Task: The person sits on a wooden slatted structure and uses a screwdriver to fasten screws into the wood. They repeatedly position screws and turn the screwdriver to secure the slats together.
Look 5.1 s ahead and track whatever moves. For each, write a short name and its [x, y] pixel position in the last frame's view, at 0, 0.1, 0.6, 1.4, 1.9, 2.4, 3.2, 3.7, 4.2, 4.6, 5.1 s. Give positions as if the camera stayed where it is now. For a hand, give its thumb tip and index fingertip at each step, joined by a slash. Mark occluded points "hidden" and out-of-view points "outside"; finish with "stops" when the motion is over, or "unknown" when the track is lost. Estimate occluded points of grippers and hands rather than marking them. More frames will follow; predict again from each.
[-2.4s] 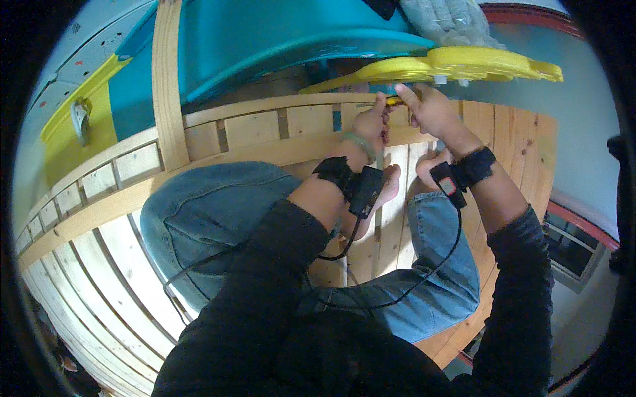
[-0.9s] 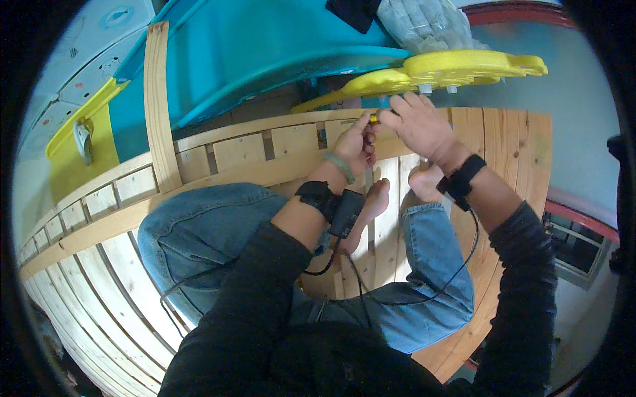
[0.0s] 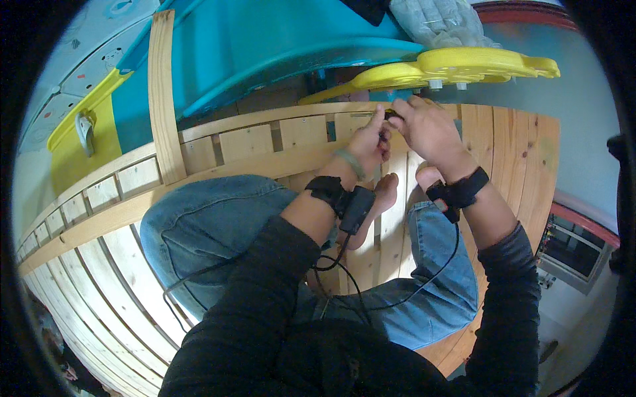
right hand: [397, 120]/[401, 113] [401, 121]/[398, 114] [399, 117]/[413, 115] [400, 115]/[412, 107] [403, 111]/[408, 108] [400, 120]/[405, 113] [396, 124]/[400, 118] [391, 108]/[409, 112] [398, 119]/[412, 110] [394, 121]/[406, 114] [400, 127]/[413, 115]

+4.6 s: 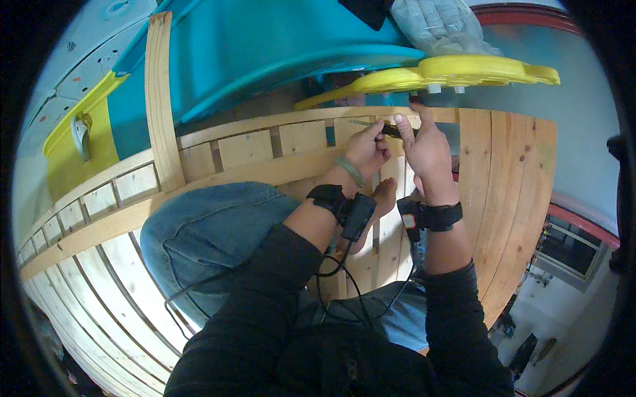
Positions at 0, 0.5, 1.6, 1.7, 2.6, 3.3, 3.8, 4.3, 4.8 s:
yellow and black screwdriver: [391, 130] [389, 130] [391, 140] [391, 141] [391, 146] [453, 187] [443, 197] [385, 178] [343, 136]
left hand: [370, 109]/[380, 130] [371, 115]/[379, 129] [375, 121]/[384, 137] [375, 119]/[383, 136] [374, 123]/[388, 139] [341, 116]/[340, 111] [344, 102]/[327, 91] [282, 95]/[297, 104] [319, 147]/[330, 152]
right hand: [394, 126]/[406, 119] [400, 132]/[412, 120] [392, 138]/[402, 128] [392, 139]/[402, 128] [401, 142]/[411, 148] [474, 199]/[464, 204] [465, 202]/[456, 206] [398, 182]/[390, 182] [356, 139]/[360, 130]

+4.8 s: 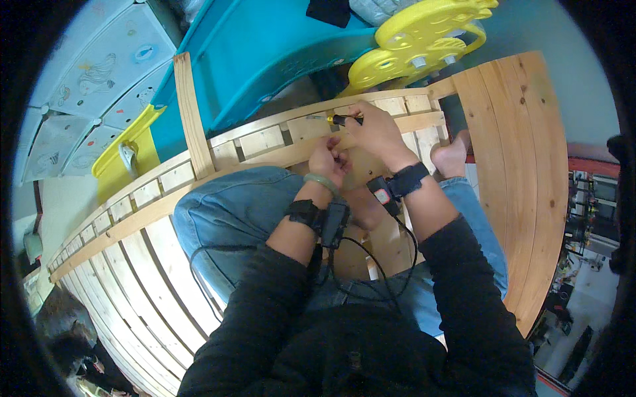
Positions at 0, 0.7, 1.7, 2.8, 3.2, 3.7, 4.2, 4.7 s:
yellow and black screwdriver: [340, 120] [333, 110] [306, 109] [309, 97] [316, 90] [312, 92] [314, 100] [300, 89]
left hand: [327, 136]/[337, 139] [338, 131]/[349, 134] [311, 121]/[330, 119] [328, 79]/[296, 74] [317, 89]/[315, 77] [317, 91]/[313, 72] [335, 94]/[309, 79] [314, 74]/[292, 64]
right hand: [350, 119]/[354, 113] [342, 113]/[338, 103] [311, 103]/[303, 99] [320, 116]/[330, 103] [302, 97]/[310, 92] [295, 102]/[302, 94] [300, 99]/[302, 95] [291, 88]/[295, 86]

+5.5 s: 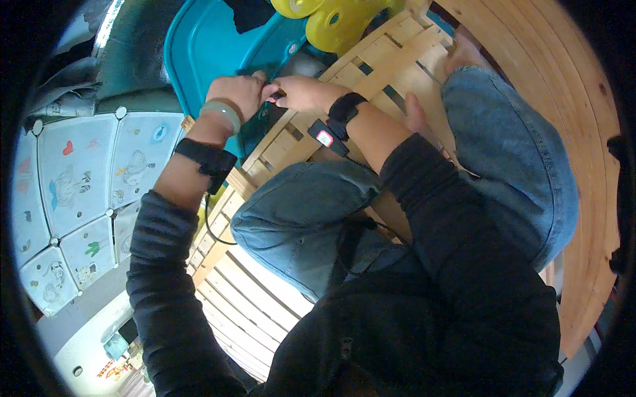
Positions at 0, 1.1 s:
yellow and black screwdriver: [276, 94] [286, 80]
left hand: [276, 89]/[258, 83] [295, 81]/[279, 81]

